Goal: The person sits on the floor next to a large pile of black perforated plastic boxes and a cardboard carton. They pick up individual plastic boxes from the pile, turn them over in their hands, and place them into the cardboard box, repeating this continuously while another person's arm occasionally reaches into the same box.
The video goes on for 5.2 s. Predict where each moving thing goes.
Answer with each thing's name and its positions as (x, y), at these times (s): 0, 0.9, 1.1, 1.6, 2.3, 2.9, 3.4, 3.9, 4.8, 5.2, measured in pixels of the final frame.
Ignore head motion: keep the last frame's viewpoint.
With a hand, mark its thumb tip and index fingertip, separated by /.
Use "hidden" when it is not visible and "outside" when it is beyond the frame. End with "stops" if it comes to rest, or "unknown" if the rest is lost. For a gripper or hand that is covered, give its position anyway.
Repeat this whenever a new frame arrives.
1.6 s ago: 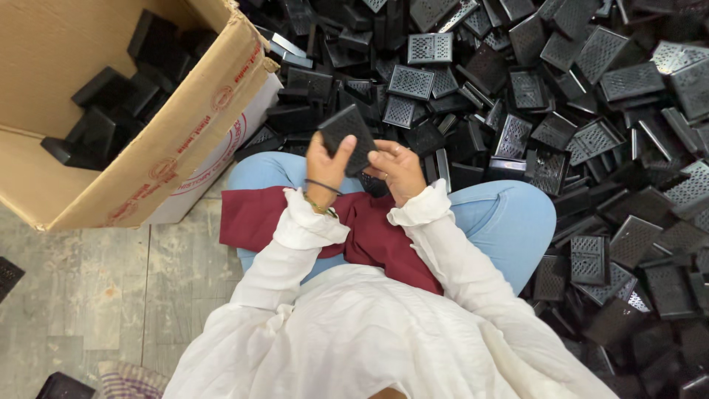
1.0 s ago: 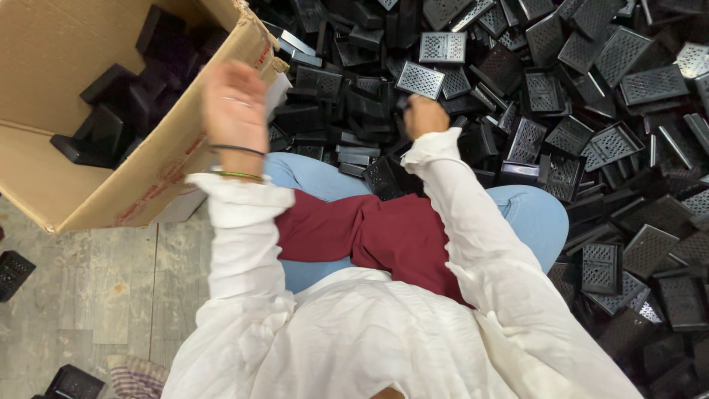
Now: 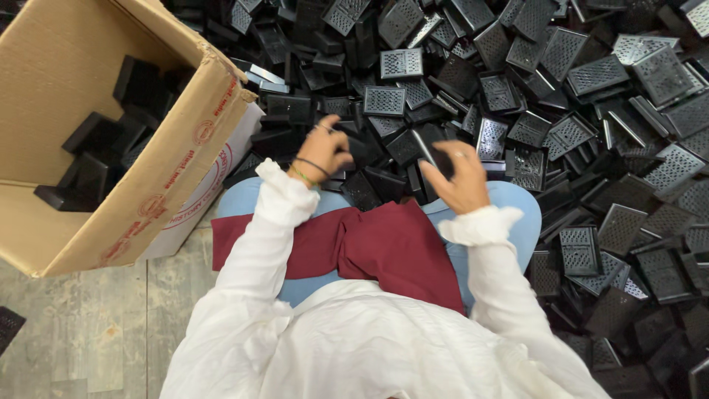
black perforated plastic box: (432, 153) (340, 166) (338, 169) (343, 164) (343, 164) (330, 168) (239, 112) hidden hidden hidden
black plastic box half: (347, 144) (333, 170) (331, 171) (335, 168) (337, 167) (327, 169) (237, 115) hidden hidden hidden
black perforated plastic box: hidden hidden hidden hidden hidden hidden hidden (354, 160) (338, 178) (325, 163)
black plastic box half: hidden hidden hidden hidden hidden hidden hidden hidden (408, 90) (389, 91)
left hand: (349, 159)/(344, 147) (306, 146)/(327, 138) (299, 152)/(318, 142) (303, 148)/(326, 136) (309, 147)/(332, 137) (327, 147)/(318, 134) (245, 126)/(237, 120) (320, 147)/(322, 140) (328, 144)/(334, 146) (286, 132)/(321, 127)
right hand: (425, 168)/(438, 150) (341, 184)/(342, 161) (340, 192)/(344, 165) (342, 191)/(350, 160) (348, 191)/(351, 162) (347, 182)/(349, 156) (381, 145)/(390, 134) (374, 167)/(377, 161) (395, 107)/(408, 95) (376, 118)/(391, 83)

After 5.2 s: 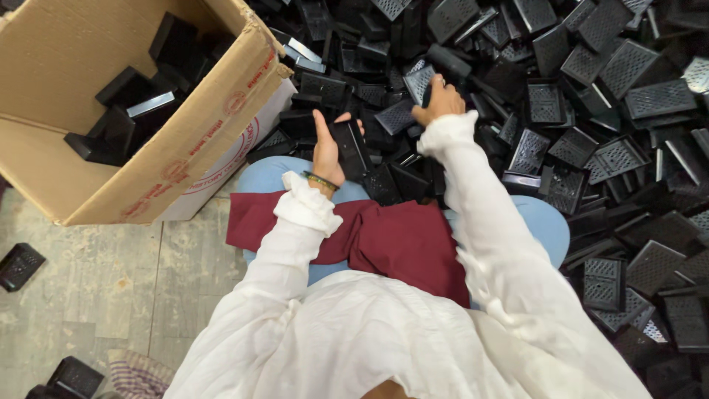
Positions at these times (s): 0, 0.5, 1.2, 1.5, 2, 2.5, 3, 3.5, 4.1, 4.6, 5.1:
black perforated plastic box: (350, 150) (372, 149) (318, 120) hidden hidden hidden hidden hidden hidden hidden hidden
black plastic box half: (427, 84) (376, 147) (320, 119) hidden hidden hidden hidden hidden hidden hidden hidden
black perforated plastic box: hidden hidden hidden hidden hidden (380, 96) (362, 139) (363, 144) (332, 109) hidden hidden
black plastic box half: hidden hidden hidden hidden hidden (473, 169) (368, 139) (367, 144) (334, 109) hidden hidden
black perforated plastic box: hidden hidden hidden hidden hidden hidden hidden hidden hidden (376, 112) (333, 160)
left hand: (315, 113)/(351, 113) (339, 118)/(367, 111) (313, 98)/(291, 99) (252, 81)/(266, 77) (391, 143)/(358, 112) (398, 113)/(372, 76) (326, 118)/(350, 97) (359, 127)/(362, 106) (338, 143)/(335, 142) (308, 121)/(309, 110) (323, 133)/(317, 122)
right hand: (409, 111)/(430, 75) (366, 171)/(376, 144) (383, 140)/(381, 122) (404, 115)/(400, 95) (486, 200)/(487, 186) (464, 190)/(484, 165) (358, 157)/(369, 131) (370, 158)/(380, 134) (393, 141)/(393, 129) (388, 105)/(389, 97) (446, 97)/(450, 88)

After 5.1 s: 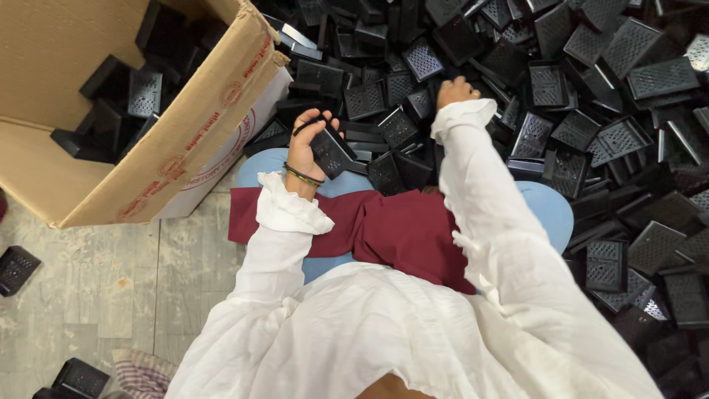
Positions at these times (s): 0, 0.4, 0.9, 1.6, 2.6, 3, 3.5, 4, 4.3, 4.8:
black perforated plastic box: (331, 151) (394, 155) (385, 139) (370, 149) hidden hidden hidden hidden hidden hidden
black perforated plastic box: hidden hidden hidden hidden hidden (396, 132) (338, 153) (391, 151) (384, 145) (389, 143)
left hand: (320, 124)/(313, 112) (384, 126)/(386, 129) (349, 110)/(372, 112) (370, 126)/(370, 105) (178, 33)/(206, 26) (357, 122)/(385, 134) (315, 110)/(333, 115) (388, 122)/(397, 116) (329, 107)/(375, 101) (331, 106)/(375, 99)
right hand: (444, 83)/(447, 74) (394, 137)/(399, 116) (376, 156)/(393, 121) (382, 154)/(385, 130) (417, 110)/(395, 79) (383, 137)/(415, 108) (447, 85)/(449, 79) (392, 166)/(402, 147) (380, 169)/(391, 143) (379, 171)/(392, 146)

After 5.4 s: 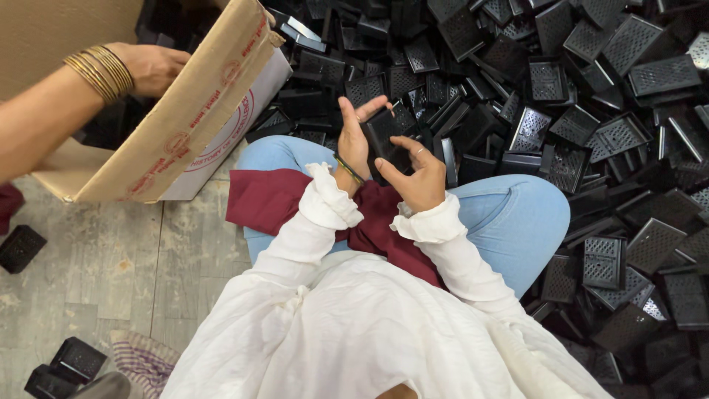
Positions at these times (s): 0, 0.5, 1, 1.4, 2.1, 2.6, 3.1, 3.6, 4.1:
black perforated plastic box: (391, 136) (378, 141) (347, 106) (92, 14) hidden hidden hidden hidden hidden
black perforated plastic box: hidden hidden hidden hidden (373, 80) (313, 116) (377, 154) (375, 129) (363, 135)
black plastic box half: hidden hidden hidden hidden hidden (437, 58) (402, 131) (405, 129) (389, 129)
left hand: (338, 101)/(383, 99) (387, 128)/(381, 108) (352, 124)/(345, 110) (62, 6)/outside (373, 90)/(372, 77) (284, 116)/(312, 86) (376, 111)/(400, 127) (375, 113)/(370, 110) (330, 106)/(365, 102)
right hand: (377, 164)/(390, 140) (378, 167)/(386, 144) (381, 133)/(379, 121) (402, 79)/(396, 55) (413, 94)/(408, 78) (422, 82)/(415, 64) (412, 146)/(420, 129) (419, 131)/(428, 116) (375, 144)/(390, 120)

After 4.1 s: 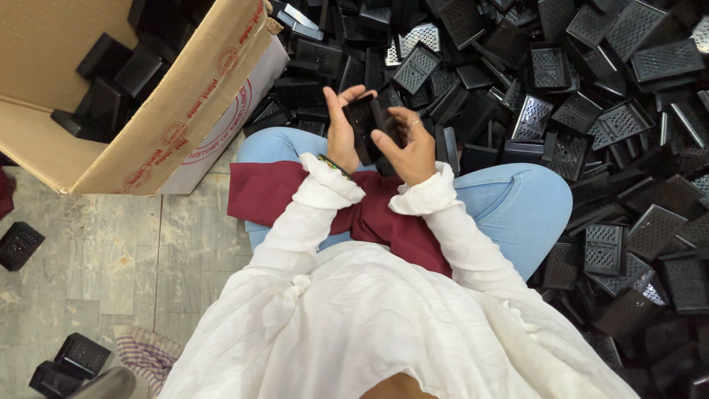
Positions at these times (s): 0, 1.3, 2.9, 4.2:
brown cardboard carton: (127, 80) (127, 80) (127, 80) (194, 45)
black perforated plastic box: (362, 125) (349, 138) (234, 12) hidden
black plastic box half: (389, 119) (352, 137) (236, 12) hidden
left hand: (329, 96)/(364, 92) (344, 131)/(332, 115) outside/(218, 2) (253, 70)/(224, 49)
right hand: (375, 135)/(389, 110) (373, 151)/(370, 142) (420, 105)/(429, 98) (441, 105)/(451, 89)

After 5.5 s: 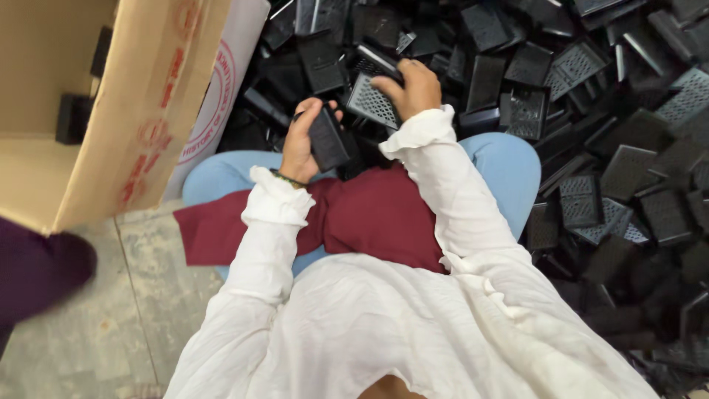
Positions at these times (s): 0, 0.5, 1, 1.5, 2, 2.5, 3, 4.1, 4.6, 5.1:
black perforated plastic box: (326, 137) (352, 125) (340, 141) (328, 141) hidden hidden hidden hidden hidden hidden
black plastic box half: (380, 64) (356, 121) (344, 141) (331, 140) hidden hidden hidden hidden hidden hidden
black perforated plastic box: hidden hidden hidden hidden hidden hidden (339, 110) (313, 132) (261, 100) hidden
black plastic box half: hidden hidden hidden hidden hidden (380, 99) (372, 101) (318, 131) (264, 99) hidden
left hand: (315, 106)/(316, 103) (342, 114)/(345, 117) (282, 112)/(330, 97) (304, 119)/(312, 95) unknown
right hand: (379, 80)/(396, 67) (357, 152)/(372, 122) (340, 174)/(349, 136) (348, 155)/(347, 125) (374, 120)/(374, 82) (377, 120)/(381, 82) (375, 128)/(377, 94) (330, 163)/(328, 130) (341, 126)/(340, 116) (350, 80)/(352, 79)

